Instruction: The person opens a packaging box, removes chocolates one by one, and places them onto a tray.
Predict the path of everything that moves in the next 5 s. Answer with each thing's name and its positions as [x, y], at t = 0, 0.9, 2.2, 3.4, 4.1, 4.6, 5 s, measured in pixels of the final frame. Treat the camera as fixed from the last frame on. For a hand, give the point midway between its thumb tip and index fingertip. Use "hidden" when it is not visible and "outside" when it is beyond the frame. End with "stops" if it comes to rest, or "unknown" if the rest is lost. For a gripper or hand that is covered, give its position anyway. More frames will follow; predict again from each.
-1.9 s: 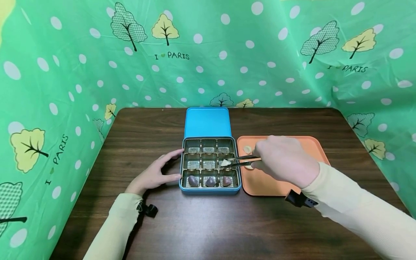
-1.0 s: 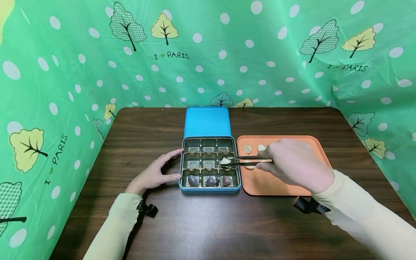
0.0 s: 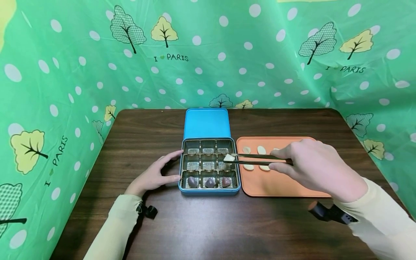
metal tongs: [262, 159] [299, 161] [317, 168] [286, 160] [251, 168] [226, 176] [222, 176]
white square chocolate: [229, 158] [263, 155] [281, 165] stops
right hand: [276, 162] [318, 165] [335, 170] [308, 165] [264, 170] [244, 178] [237, 177]

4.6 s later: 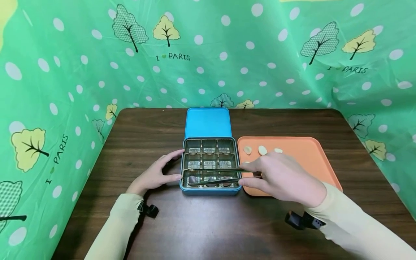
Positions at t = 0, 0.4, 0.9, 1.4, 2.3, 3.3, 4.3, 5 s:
metal tongs: [228, 176] [223, 175] [213, 178] [209, 181] [212, 179] [220, 175] [256, 166] [287, 179]
dark oval chocolate: [192, 180] [192, 180] [192, 180] [192, 180] [192, 180] [193, 176] [221, 162] [250, 174]
right hand: [245, 177] [238, 177] [231, 187] [227, 188] [229, 188] [236, 179] [275, 170] [307, 183]

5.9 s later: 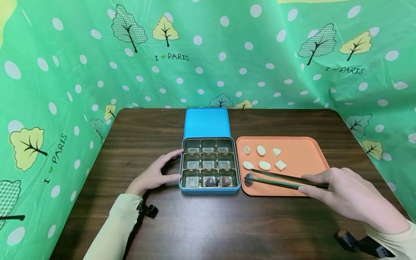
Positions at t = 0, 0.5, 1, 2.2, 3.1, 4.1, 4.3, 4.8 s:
metal tongs: [287, 181] [286, 176] [259, 173] [231, 177] [232, 178] [243, 177] [248, 176] [273, 174]
dark square chocolate: [210, 181] [210, 181] [210, 181] [210, 181] [209, 180] [211, 177] [214, 176] [234, 172]
right hand: [307, 185] [307, 181] [281, 175] [255, 186] [252, 186] [260, 180] [266, 178] [294, 178]

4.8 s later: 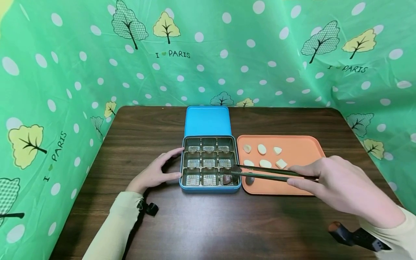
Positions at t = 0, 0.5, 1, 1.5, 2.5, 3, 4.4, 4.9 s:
metal tongs: [274, 173] [298, 177] [304, 181] [308, 181] [277, 176] [260, 177] [258, 176] [270, 173]
dark square chocolate: [235, 170] [258, 171] [266, 176] stops
brown triangular chocolate: [227, 179] [227, 179] [227, 179] [227, 179] [227, 179] [227, 179] [228, 176] [234, 172]
right hand: [296, 178] [320, 183] [326, 185] [330, 184] [297, 178] [277, 179] [274, 181] [289, 175]

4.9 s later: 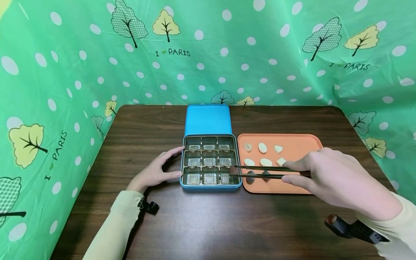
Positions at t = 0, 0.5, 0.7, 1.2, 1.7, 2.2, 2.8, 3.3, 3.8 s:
metal tongs: [270, 172] [290, 171] [301, 175] [321, 181] [324, 182] [334, 176] [353, 156] [349, 155] [347, 155]
brown triangular chocolate: [235, 171] [250, 168] [261, 170] [280, 175] [286, 176] stops
right hand: [289, 174] [313, 176] [324, 180] [345, 182] [350, 183] [358, 176] [381, 162] [375, 169] [374, 172]

